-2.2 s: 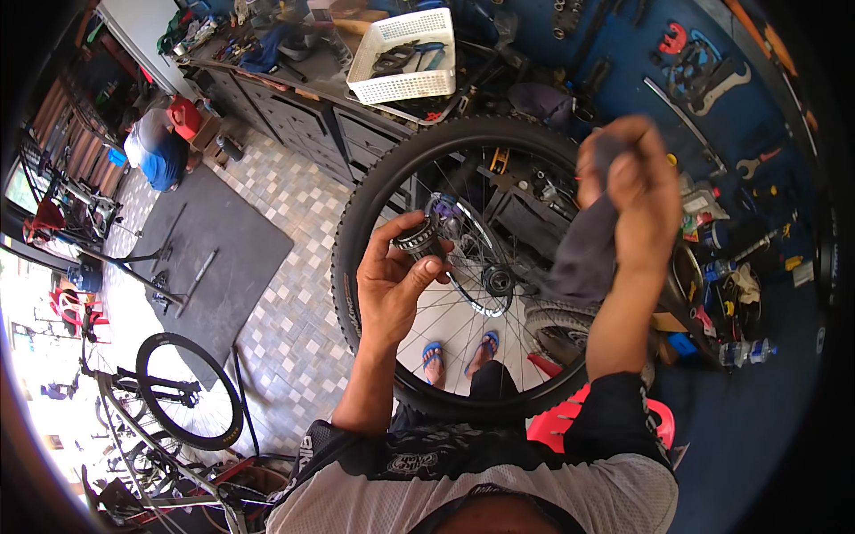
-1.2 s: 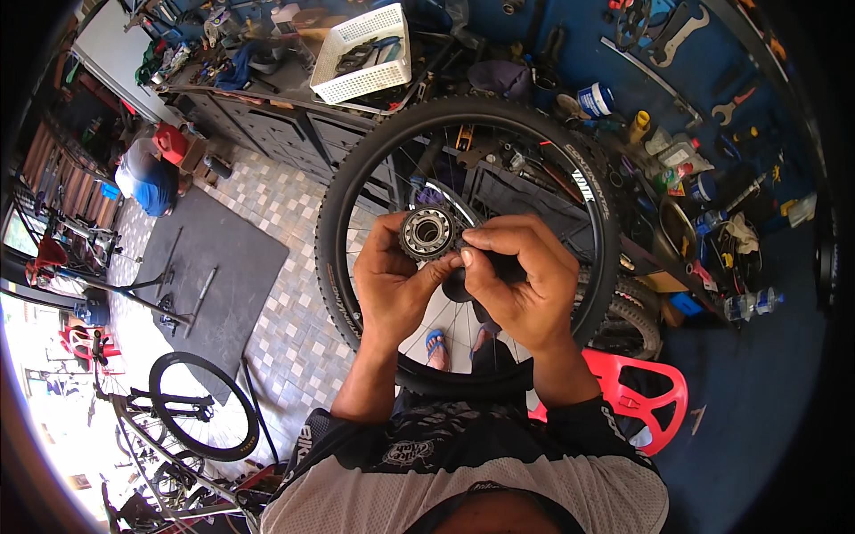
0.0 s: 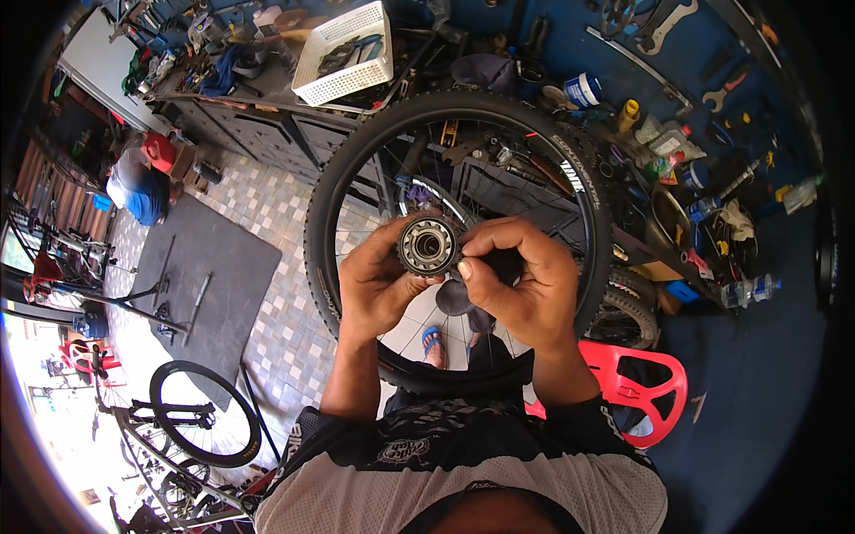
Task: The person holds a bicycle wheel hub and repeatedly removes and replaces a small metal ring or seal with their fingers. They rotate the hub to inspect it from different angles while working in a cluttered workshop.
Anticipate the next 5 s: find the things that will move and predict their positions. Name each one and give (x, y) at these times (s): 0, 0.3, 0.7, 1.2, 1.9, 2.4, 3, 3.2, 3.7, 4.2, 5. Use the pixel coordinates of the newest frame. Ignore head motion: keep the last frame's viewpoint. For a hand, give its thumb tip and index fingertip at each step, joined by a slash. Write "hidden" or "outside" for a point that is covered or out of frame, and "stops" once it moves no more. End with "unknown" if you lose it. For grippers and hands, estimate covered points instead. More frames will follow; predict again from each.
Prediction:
dark gray rag: (468, 291) (464, 297) (468, 298) (490, 274) (452, 294) (463, 314) (480, 298) (484, 298) (484, 291) (505, 270) (478, 303)
left hand: (447, 285)/(423, 211) (453, 284)/(435, 225) (451, 283)/(443, 222) (423, 280)/(447, 221) (447, 279)/(445, 224) (450, 281)/(459, 231) (436, 284)/(460, 232) (437, 283)/(459, 229) (448, 267)/(450, 222) (454, 278)/(441, 241) (433, 286)/(447, 231)
right hand: (465, 266)/(470, 250) (468, 265)/(474, 252) (468, 264)/(476, 248) (467, 269)/(479, 252) (453, 265)/(461, 245) (461, 260)/(465, 248) (499, 265)/(501, 252) (490, 276)/(493, 253) (492, 260)/(489, 244) (466, 258)/(479, 240) (472, 270)/(481, 252)

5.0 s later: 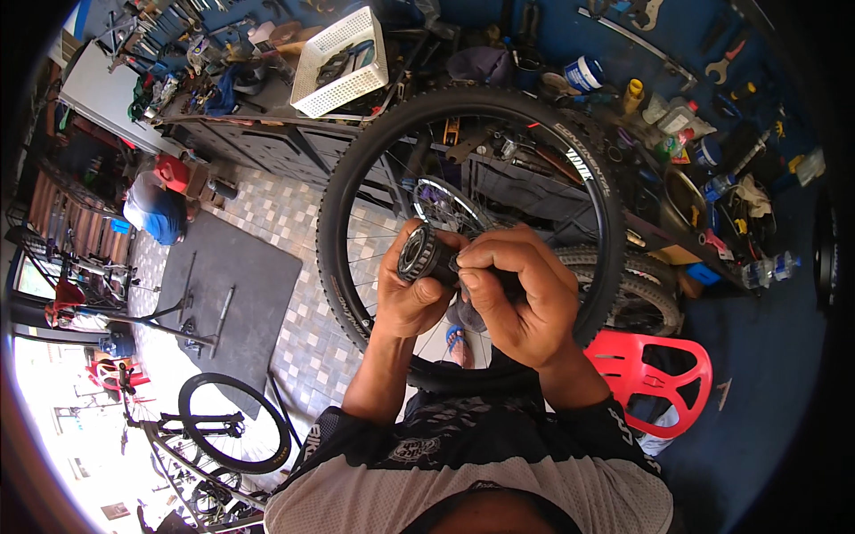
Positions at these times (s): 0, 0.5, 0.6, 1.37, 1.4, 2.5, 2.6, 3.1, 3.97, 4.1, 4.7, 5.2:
black metal freehub body with bearing: (423, 254) (425, 255) (427, 254) (429, 253) (429, 253) (430, 256) (429, 256) (435, 249) (438, 246) (441, 247) (444, 257) (443, 242)
dark gray rag: (470, 307) (497, 299) (494, 300) (465, 305) (465, 305) hidden hidden (469, 307) (482, 306) (482, 313) (485, 306) (477, 310)
left hand: (427, 292)/(441, 235) (444, 296)/(437, 238) (449, 296)/(436, 243) (462, 293)/(438, 243) (462, 293)/(439, 243) (462, 299)/(426, 245) (462, 299)/(427, 247) (466, 294)/(432, 242) (460, 289)/(435, 234) (466, 289)/(432, 240) (479, 290)/(433, 249) (478, 292)/(458, 227)
right hand: (464, 274)/(470, 256) (453, 284)/(463, 265) (452, 283)/(462, 264) (467, 278)/(466, 257) (468, 278)/(467, 256) (463, 279)/(467, 266) (462, 280)/(466, 267) (477, 278)/(485, 263) (489, 272)/(492, 259) (488, 279)/(488, 261) (478, 275)/(496, 261) (484, 268)/(484, 248)

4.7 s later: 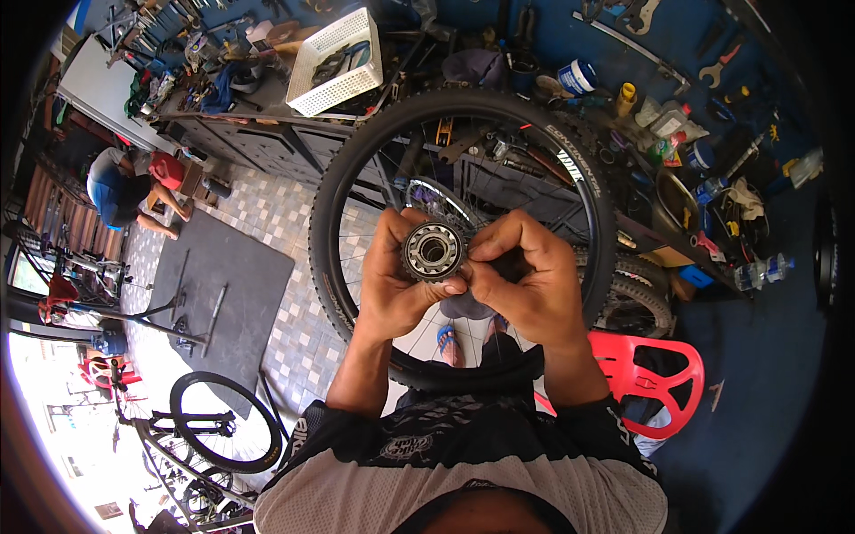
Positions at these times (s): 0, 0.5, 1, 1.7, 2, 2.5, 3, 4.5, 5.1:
black metal freehub body with bearing: (433, 251) (432, 236) (440, 240) (440, 238) (443, 237) (444, 234) (443, 226) (424, 200) (392, 151)
dark gray rag: (473, 299) (465, 302) (470, 288) (471, 293) (477, 288) (471, 291) (474, 284) (487, 274) (480, 261)
left hand: (467, 283)/(422, 243) (466, 286)/(447, 223) (452, 276)/(452, 230) (451, 270)/(459, 236) (442, 260)/(459, 227) (458, 265)/(464, 231) (454, 256)/(464, 226) (429, 219)/(445, 193) (405, 165)/(403, 153)
right hand: (466, 268)/(483, 255) (471, 261)/(472, 242) (475, 248)/(485, 231) (469, 248)/(480, 236) (484, 244)/(494, 231) (468, 246)/(481, 231) (477, 246)/(492, 228) (499, 225)/(514, 196) (509, 269)/(516, 253)

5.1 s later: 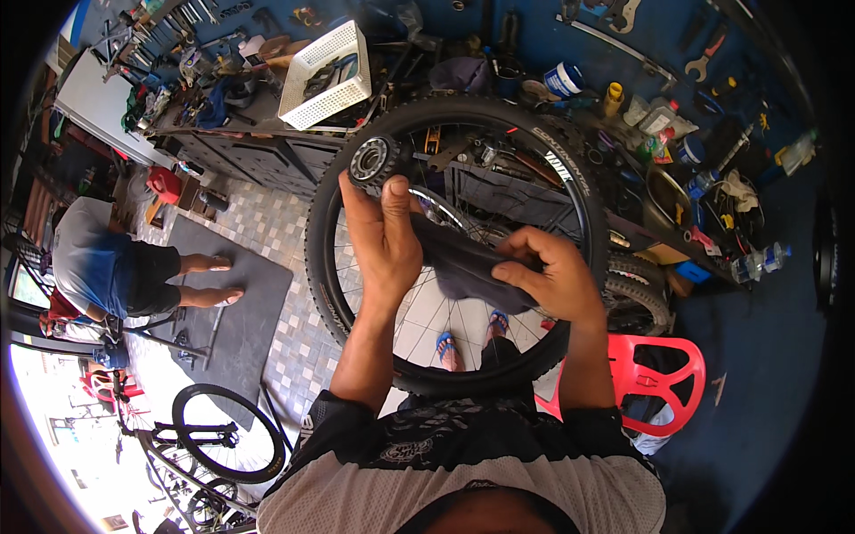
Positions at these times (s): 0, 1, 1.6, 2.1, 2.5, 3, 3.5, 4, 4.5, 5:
black metal freehub body with bearing: (375, 160) (427, 215) (439, 217) (440, 223) (440, 225) (443, 233) (445, 245) (440, 237) (445, 240) (440, 235)
dark gray rag: (468, 264) (505, 258) (499, 268) (465, 295) (484, 296) (499, 304) (500, 299) (498, 299) (504, 302) (494, 299)
left hand: (388, 173)/(387, 162) (435, 246)/(438, 202) (459, 253)/(456, 213) (464, 250)/(465, 217) (459, 259)/(466, 221) (472, 263)/(467, 223) (479, 275)/(467, 235) (470, 270)/(461, 228) (476, 272)/(466, 230) (467, 265)/(460, 225)
right hand: (496, 271)/(502, 255) (477, 241)/(484, 210) (477, 228)/(486, 211) (470, 241)/(477, 229) (478, 245)/(483, 234) (477, 257)/(486, 244) stops

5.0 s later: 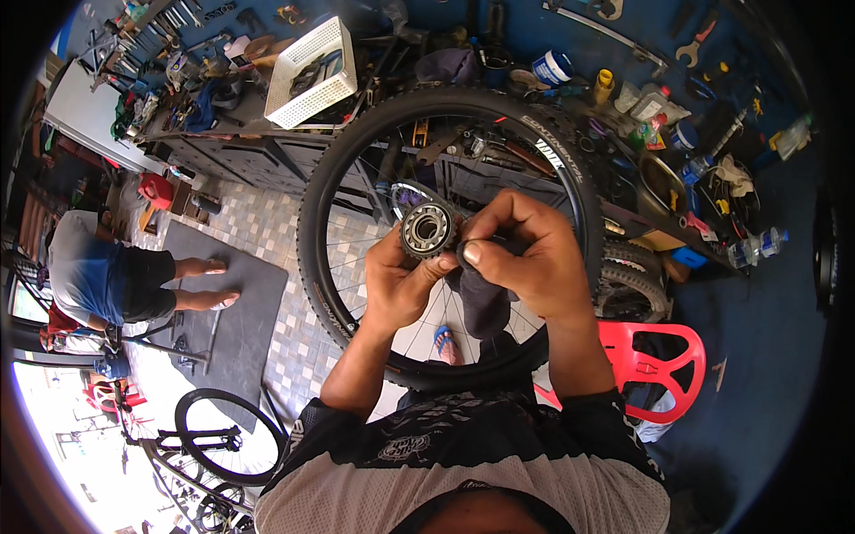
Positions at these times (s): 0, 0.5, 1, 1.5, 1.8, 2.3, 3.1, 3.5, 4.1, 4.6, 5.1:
dark gray rag: (485, 294) (485, 297) (484, 305) (476, 308) (494, 309) (491, 297) (486, 301) (483, 307) (499, 292) (507, 284) (492, 292)
left hand: (456, 259)/(448, 219) (462, 258)/(447, 227) (466, 266)/(450, 237) (459, 262)/(448, 232) (451, 264)/(451, 228) (461, 267)/(451, 230) (460, 264)/(448, 228) (466, 274)/(448, 235) (466, 269)/(454, 232) (469, 267)/(457, 230) (467, 263)/(451, 226)
right hand: (468, 255)/(480, 242) (464, 258)/(473, 240) (468, 268)/(483, 254) (465, 267)/(478, 254) (475, 266)/(491, 255) (466, 260)/(473, 244) (465, 264)/(474, 249) (463, 268)/(475, 251) (474, 264)/(486, 249) (476, 259)/(495, 248) (469, 264)/(478, 250)

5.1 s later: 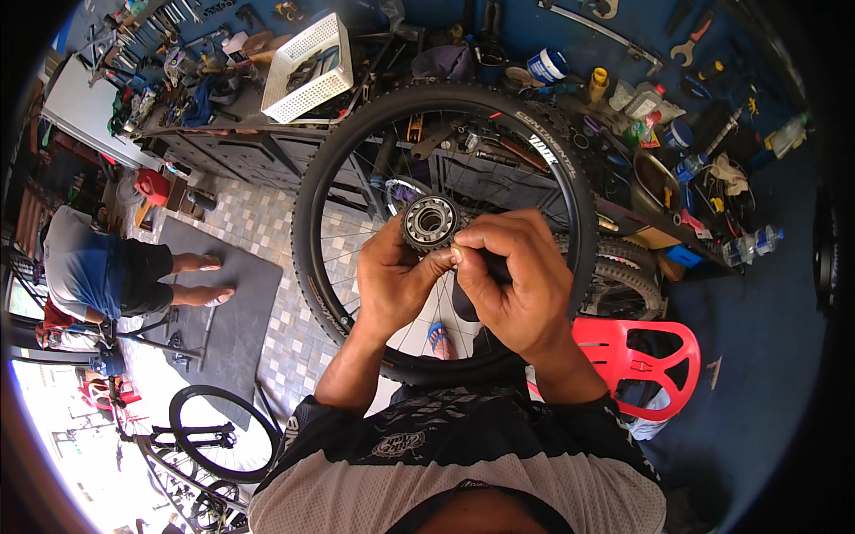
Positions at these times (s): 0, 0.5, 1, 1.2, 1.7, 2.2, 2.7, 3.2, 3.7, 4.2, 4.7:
black metal freehub body with bearing: (429, 222) (432, 226) (436, 228) (437, 225) (441, 224) (435, 229) (439, 234) (445, 239) (434, 226) (445, 241) (448, 253)
dark gray rag: (484, 278) (463, 294) (476, 292) (465, 289) (474, 281) (476, 280) (488, 277) (471, 297) (471, 301) (477, 301) (495, 311)
left hand: (459, 251)/(443, 215) (459, 250)/(443, 223) (462, 262)/(456, 223) (452, 266)/(461, 219) (461, 265)/(459, 210) (455, 264)/(454, 216) (458, 274)/(455, 221) (469, 271)/(463, 235) (444, 268)/(459, 224) (469, 279)/(462, 233) (475, 294)/(462, 249)
right hand: (460, 250)/(469, 235) (465, 256)/(473, 239) (465, 258)/(474, 240) (463, 271)/(470, 241) (473, 256)/(481, 231) (477, 256)/(486, 233) (470, 259)/(482, 238) (475, 259)/(488, 241) (483, 273)/(493, 251) (480, 262)/(487, 248) (481, 273)/(490, 260)

